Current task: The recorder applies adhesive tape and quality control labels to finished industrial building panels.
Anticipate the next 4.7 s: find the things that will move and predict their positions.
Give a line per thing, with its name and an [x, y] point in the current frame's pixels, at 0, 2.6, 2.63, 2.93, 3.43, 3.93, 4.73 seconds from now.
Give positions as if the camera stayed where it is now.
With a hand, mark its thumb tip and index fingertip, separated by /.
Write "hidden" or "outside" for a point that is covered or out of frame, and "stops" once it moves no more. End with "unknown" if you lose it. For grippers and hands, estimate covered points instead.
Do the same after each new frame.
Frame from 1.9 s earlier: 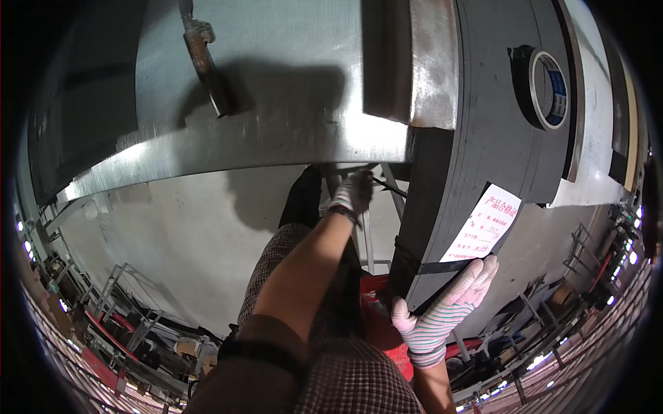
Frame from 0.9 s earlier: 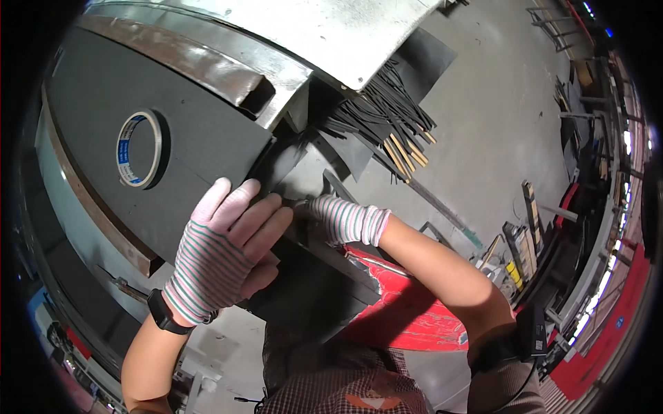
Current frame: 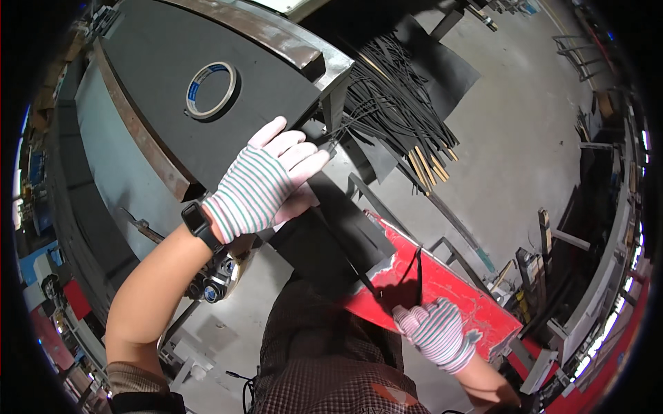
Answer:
strip of black tape: [385, 295] [390, 99] [386, 100] [344, 4] outside outside [429, 42]
left hand: [297, 199]/[318, 158] [387, 115]/[379, 66] [381, 107]/[370, 58] [362, 56]/[350, 15] [67, 85]/[139, 26] unknown
right hand: [406, 322]/[399, 309] [485, 32]/[489, 11] [490, 30]/[497, 6] [366, 10]/[374, 8] [253, 14]/[252, 0] [334, 1]/outside [432, 41]/[433, 33]

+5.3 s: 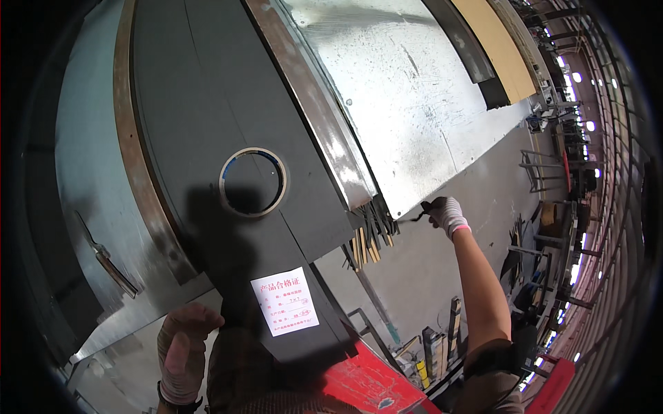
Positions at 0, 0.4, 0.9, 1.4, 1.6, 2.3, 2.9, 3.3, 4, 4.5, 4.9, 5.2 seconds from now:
strip of black tape: [425, 209] [436, 218] [397, 315] [417, 295] [426, 286] hidden hidden hidden hidden hidden hidden hidden
stack of long black foam panels: [218, 140] [218, 140] [218, 140] [218, 140] [218, 140] [218, 140] [202, 131] [200, 91] [189, 70] [200, 55] [206, 58] [212, 63]
left hand: [178, 338]/[197, 309] [201, 383]/[226, 335] [400, 251]/[420, 228] [423, 289]/[435, 234] [434, 304]/[439, 268] [263, 364]/[230, 331] [316, 348]/[274, 321] [282, 319]/[258, 299] [268, 312]/[253, 292] [264, 291]/[250, 275] [264, 284]/[245, 267] [221, 296]/[216, 294]
right hand: [425, 214]/[429, 211] [446, 210]/[445, 214] [386, 333]/[427, 284] [419, 350]/[479, 280] [490, 232]/[502, 203] [455, 203]/[477, 173] [352, 321]/[335, 300] [335, 289]/[318, 287] [333, 278]/[311, 291] [317, 259]/[299, 249] [317, 248]/[301, 240] [315, 289]/[302, 288]

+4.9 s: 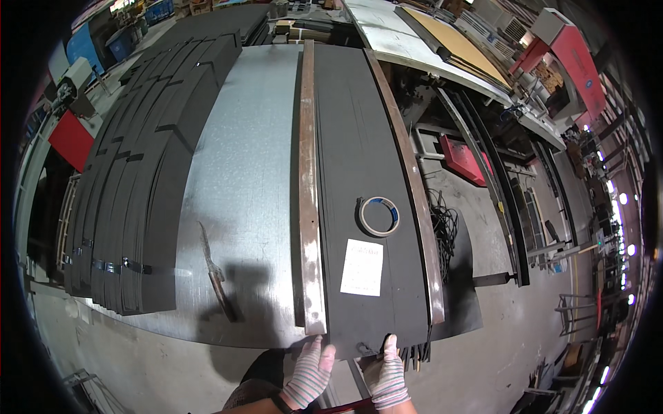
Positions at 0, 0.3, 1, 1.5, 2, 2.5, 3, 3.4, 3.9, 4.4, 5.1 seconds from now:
long knife with brown handle: [213, 271] [213, 271] [366, 351] [373, 385] [366, 373] [354, 323] [352, 360] [351, 360] [355, 392] [338, 399] [319, 385]
left hand: [332, 353]/[319, 336] [312, 346]/[302, 344] outside/[307, 402] [318, 318]/[311, 260] [332, 296]/[336, 267] [333, 283]/[338, 268] [340, 311]/[345, 271] [340, 308]/[341, 268] [342, 311]/[339, 266] [328, 353]/[334, 317] [331, 327]/[341, 293]
right hand: [395, 336]/[378, 330] [380, 364]/[364, 364] [308, 384]/[306, 371] [379, 410]/[391, 385] [386, 412]/[379, 386] [359, 354]/[361, 325] [342, 368]/[353, 369] [349, 376]/[357, 380] [350, 413]/outside outside outside

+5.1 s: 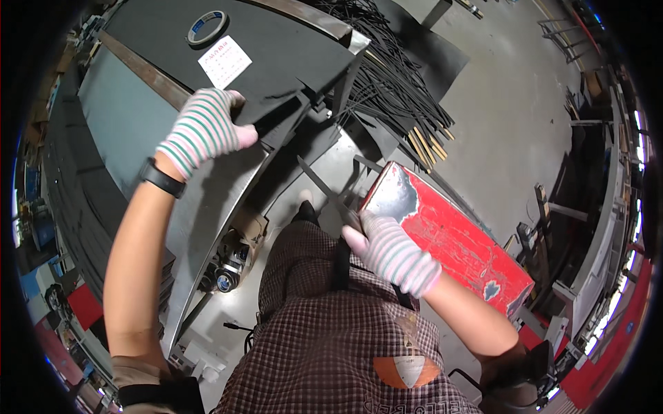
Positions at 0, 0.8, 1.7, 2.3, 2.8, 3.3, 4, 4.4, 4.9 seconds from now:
long knife with brown handle: [340, 207] [320, 204] [303, 127] [262, 105] [290, 122] [308, 131] [303, 142] [311, 151] [312, 43]
left hand: [248, 132]/[237, 101] [242, 117]/[234, 93] [261, 144]/[257, 116] [261, 145]/[258, 117] [257, 104]/[210, 67] [258, 105]/[210, 67] [253, 104]/[210, 71] [247, 100]/[210, 79] [247, 143]/[254, 148]
right hand: [345, 232]/[360, 228] [321, 226]/[336, 224] [335, 152]/[354, 144] [285, 120]/[304, 118] [313, 137]/[330, 146] [321, 141]/[334, 155] [317, 146]/[325, 155] [322, 159]/[325, 163] [330, 60]/[328, 36]

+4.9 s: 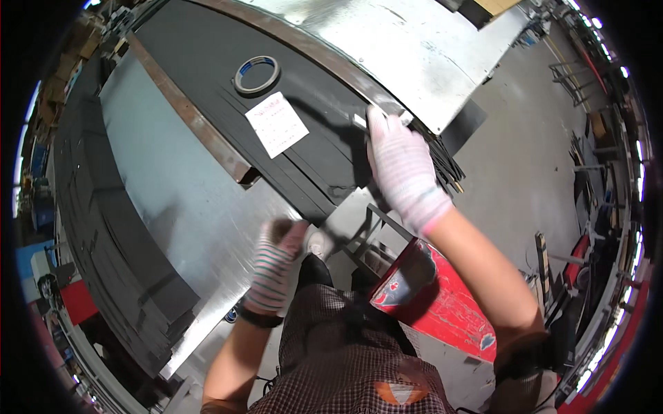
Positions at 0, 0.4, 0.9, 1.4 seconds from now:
long knife with brown handle: [363, 122] [334, 84] stops
stack of long black foam panels: [238, 78] [238, 78] [238, 96] [238, 110]
left hand: [293, 219]/[297, 221] [322, 188]/[320, 199] [313, 202]/[314, 204] [324, 191]/[314, 186]
right hand: [376, 140]/[376, 115] [330, 157]/[301, 140] [331, 155]/[302, 140] [337, 152]/[306, 138]

